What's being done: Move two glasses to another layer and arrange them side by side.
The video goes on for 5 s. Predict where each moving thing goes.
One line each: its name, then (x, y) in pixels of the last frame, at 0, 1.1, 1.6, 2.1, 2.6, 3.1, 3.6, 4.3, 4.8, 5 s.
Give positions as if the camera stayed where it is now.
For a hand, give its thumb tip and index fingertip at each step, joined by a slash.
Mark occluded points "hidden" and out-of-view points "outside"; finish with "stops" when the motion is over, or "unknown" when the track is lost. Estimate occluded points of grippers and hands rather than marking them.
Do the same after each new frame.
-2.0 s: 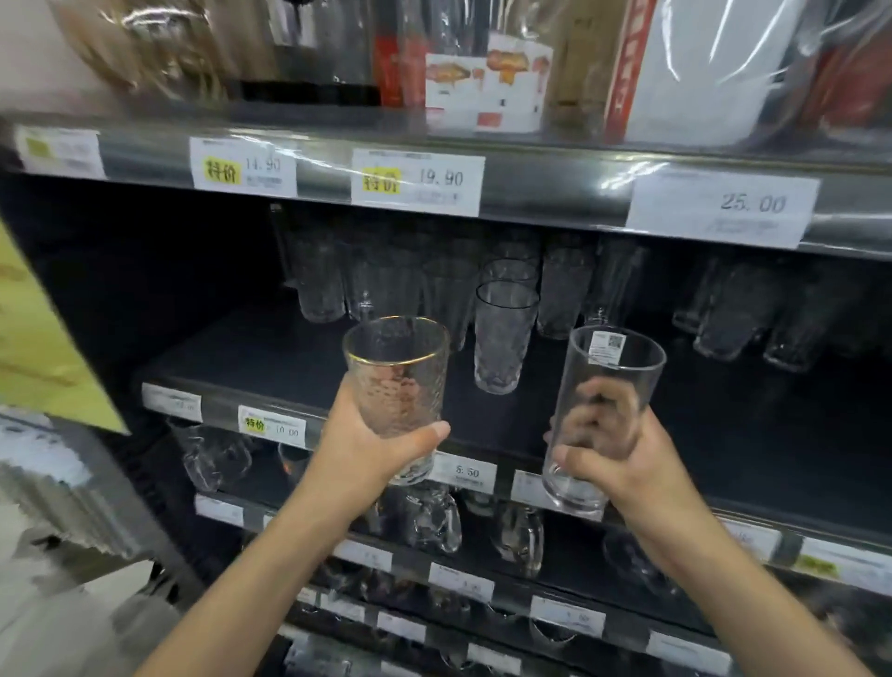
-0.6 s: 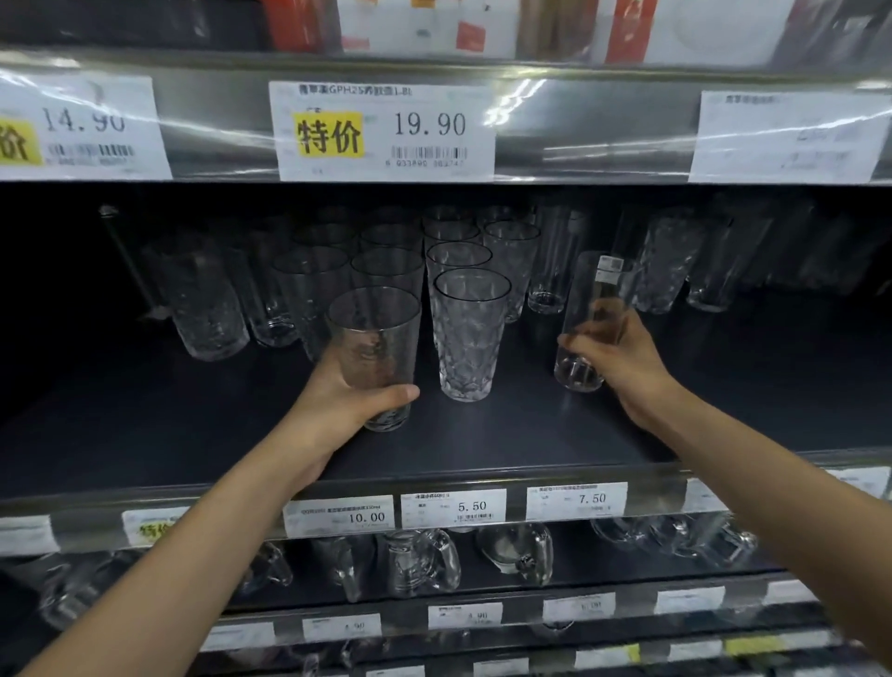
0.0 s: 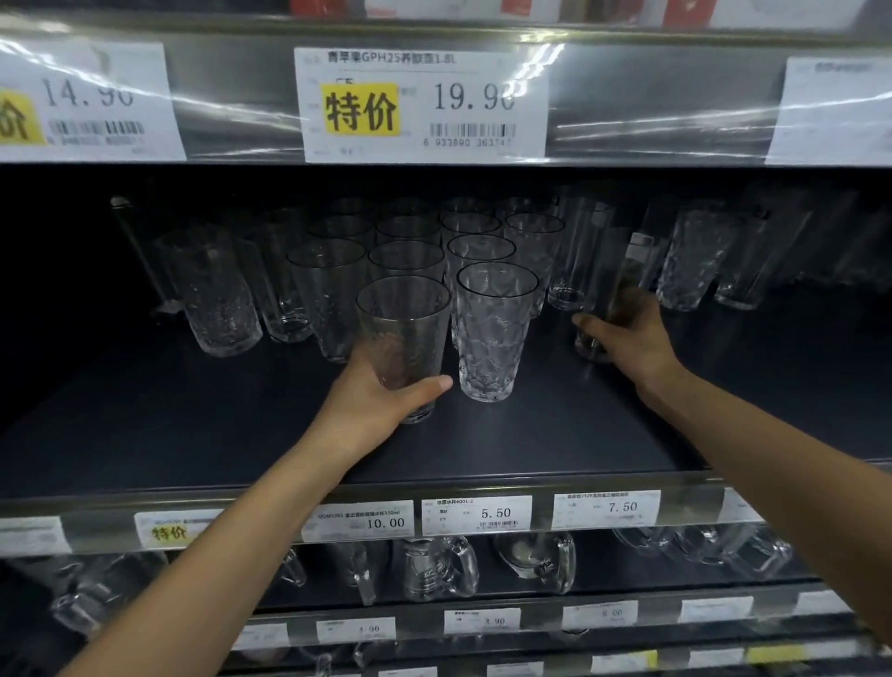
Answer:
plain tall glass with white sticker: (619, 295) (598, 275) stops
plain tall glass with white sticker: hidden hidden hidden hidden hidden hidden (783, 252) (783, 252) (752, 244) (759, 242)
left hand: (452, 380)/(419, 345) (443, 381)/(412, 348) (444, 380)/(414, 346) (446, 379)/(413, 343) (428, 396)/(385, 395) (715, 391)/(714, 401) outside (812, 287)/(759, 276) (795, 264)/(719, 255) (800, 261)/(729, 256)
right hand: (566, 313)/(606, 301) (582, 302)/(606, 293) (581, 300)/(607, 291) (581, 300)/(608, 290) (607, 327)/(625, 318) outside/(891, 370) outside outside outside outside

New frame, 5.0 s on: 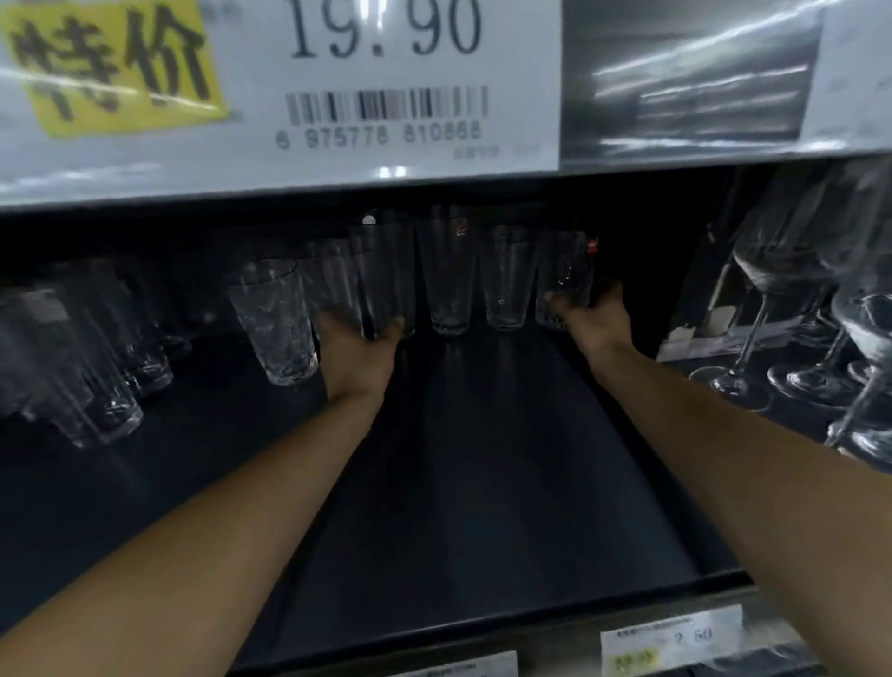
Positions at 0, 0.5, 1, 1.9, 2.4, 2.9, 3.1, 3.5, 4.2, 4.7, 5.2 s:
plain tall glass with white sticker: (346, 295) (351, 301) (371, 327) outside hidden hidden hidden hidden hidden hidden hidden
textured glass with red sticker: (566, 279) (570, 285) (594, 328) (311, 500) hidden hidden hidden hidden outside outside outside
left hand: (406, 312)/(352, 309) (419, 317)/(360, 308) (420, 364)/(372, 344) (33, 636)/outside unknown
right hand: (544, 288)/(584, 277) (539, 292)/(575, 279) (560, 346)/(620, 326) (254, 572)/(301, 466) unknown

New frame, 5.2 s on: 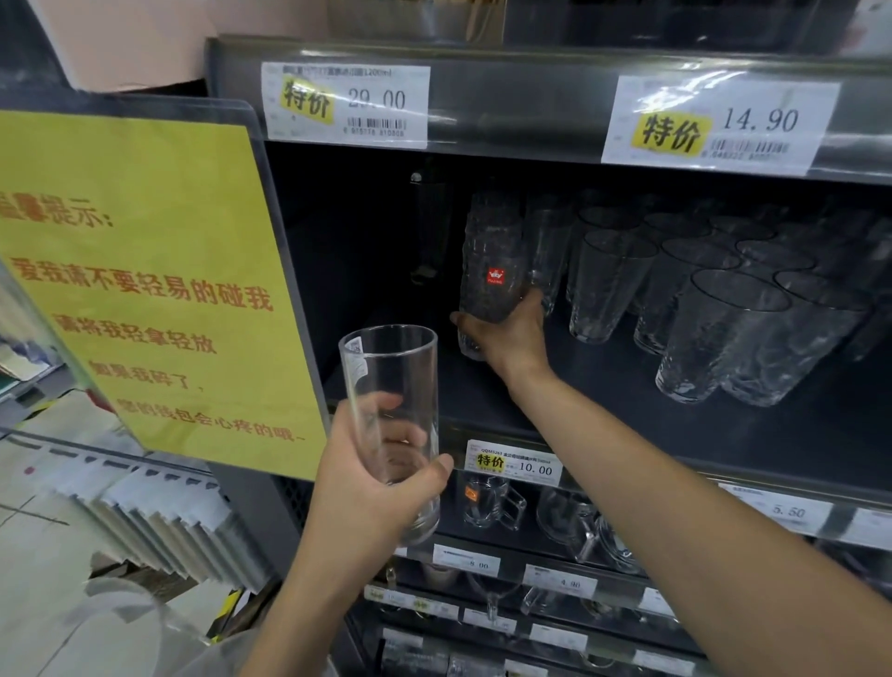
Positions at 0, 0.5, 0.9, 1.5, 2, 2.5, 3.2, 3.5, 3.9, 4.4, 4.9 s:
plain tall glass with white sticker: (396, 430) (407, 427) (419, 423) (490, 431) (867, 478) outside outside outside outside outside outside
left hand: (452, 460)/(408, 399) (458, 455)/(417, 396) (473, 451)/(428, 394) (558, 469)/(501, 397) outside/(852, 435) outside outside outside outside outside/(880, 336) outside/(888, 327)
right hand: (453, 314)/(507, 288) (448, 309)/(508, 282) (439, 307)/(503, 282) (541, 353)/(548, 341) outside outside outside stops

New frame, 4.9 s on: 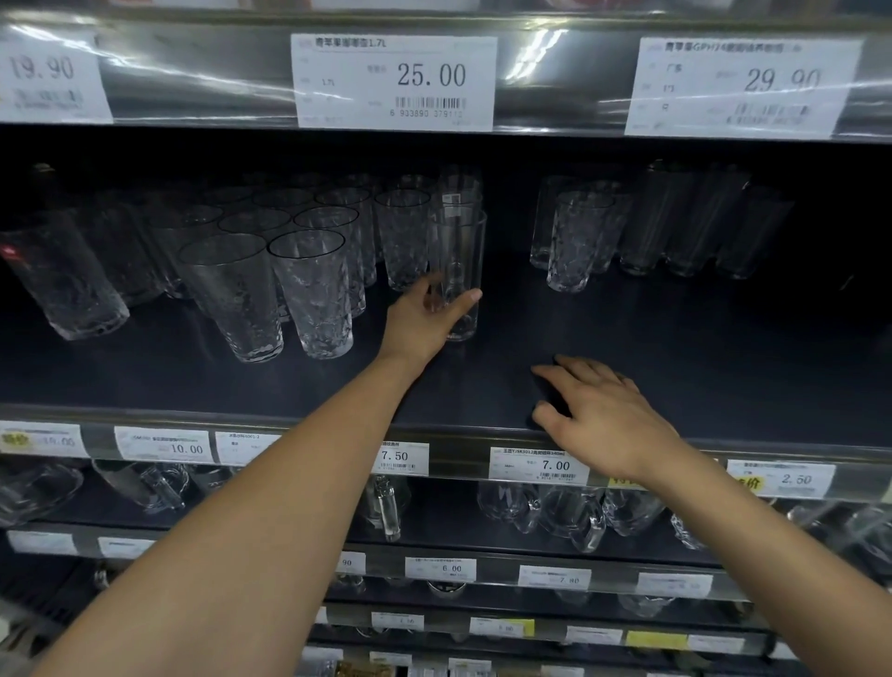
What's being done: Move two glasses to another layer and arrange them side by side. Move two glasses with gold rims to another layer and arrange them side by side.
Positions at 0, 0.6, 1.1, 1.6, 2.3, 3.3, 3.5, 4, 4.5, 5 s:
tall hammered glass with gold rim: (649, 221) (649, 221) (649, 221) (649, 221) (649, 213) (666, 243) (674, 265) (659, 301) (601, 315) (263, 395)
short hammered glass with gold rim: (753, 235) (753, 235) (753, 235) (753, 235) (761, 232) (801, 266) (821, 286) (835, 340) (782, 350) (475, 398)
left hand: (476, 289)/(446, 275) (480, 291)/(441, 279) (463, 331)/(449, 328) (700, 311)/(653, 297) (671, 248)/(642, 243) (699, 279)/(645, 265) (719, 306)/(653, 289) (695, 357)/(650, 308) (644, 381)/(620, 341) (348, 454)/(284, 372)
right hand: (534, 401)/(532, 359) (533, 398)/(533, 358) (560, 385)/(552, 356) (783, 315)/(787, 318) (746, 246)/(783, 237) (758, 282)/(768, 272) (769, 300)/(795, 289) (773, 366)/(803, 354) (718, 383)/(740, 359) (432, 463)/(445, 378)

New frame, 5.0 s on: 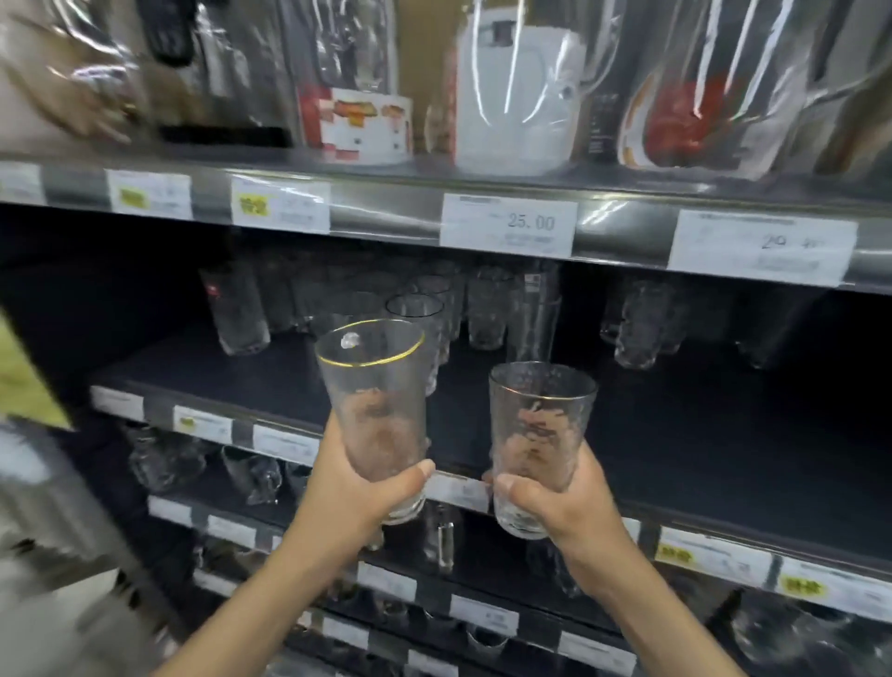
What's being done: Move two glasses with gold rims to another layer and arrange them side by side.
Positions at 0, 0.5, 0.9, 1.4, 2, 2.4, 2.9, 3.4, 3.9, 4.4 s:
tall hammered glass with gold rim: (381, 417) (93, 406) (4, 367) (87, 326) (133, 307) (143, 299) (157, 293) (175, 286) (196, 278) (206, 274)
short hammered glass with gold rim: (537, 447) (248, 417) (197, 395) (239, 347) (263, 337) (278, 342) (281, 342) (290, 338) (296, 332) (300, 329)
left hand: (434, 472)/(397, 403) (177, 455)/(122, 385) (93, 407)/(52, 356) (145, 348)/(116, 320) (170, 318)/(147, 303) (180, 309)/(160, 297) (192, 313)/(167, 295) (201, 306)/(188, 289) (217, 297)/(208, 291) (225, 295)/(212, 292)
right hand: (498, 490)/(513, 427) (203, 462)/(255, 402) (157, 435)/(208, 385) (212, 373)/(246, 342) (238, 349)/(290, 330) (251, 362)/(305, 343) (255, 365)/(310, 351) (262, 363)/(315, 358) (277, 360)/(320, 350) (285, 358)/(326, 347)

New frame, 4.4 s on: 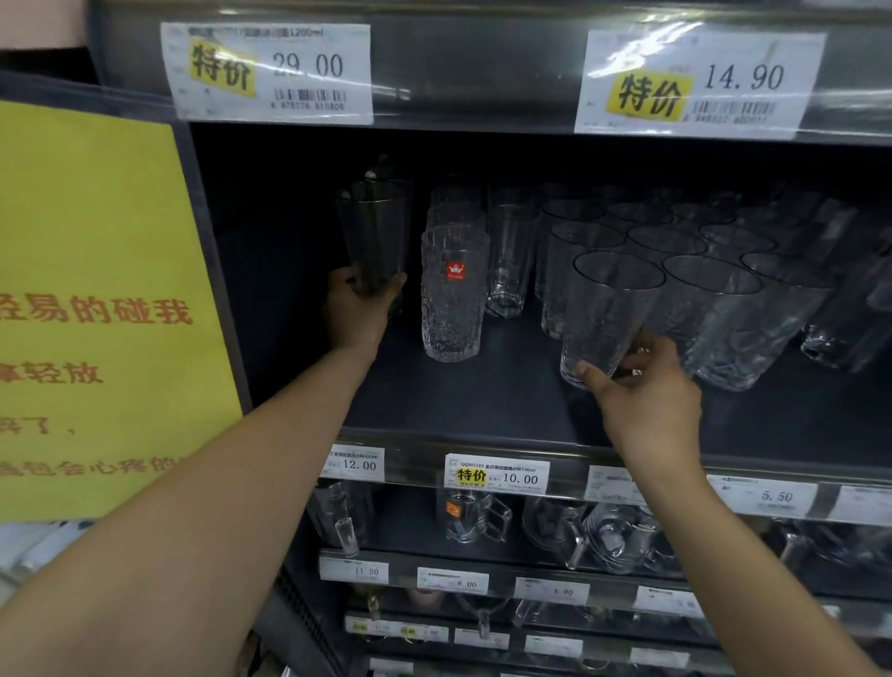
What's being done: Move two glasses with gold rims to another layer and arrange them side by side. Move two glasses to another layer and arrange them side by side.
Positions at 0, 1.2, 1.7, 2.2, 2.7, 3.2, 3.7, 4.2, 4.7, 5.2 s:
left hand: (401, 276)/(363, 272) (401, 274)/(375, 268) (392, 320)/(377, 312) (568, 363)/(581, 363) outside outside outside outside/(879, 262) outside outside
right hand: (580, 360)/(627, 339) (580, 360)/(622, 341) (591, 358)/(615, 352) (832, 427)/(836, 418) outside outside outside outside outside outside

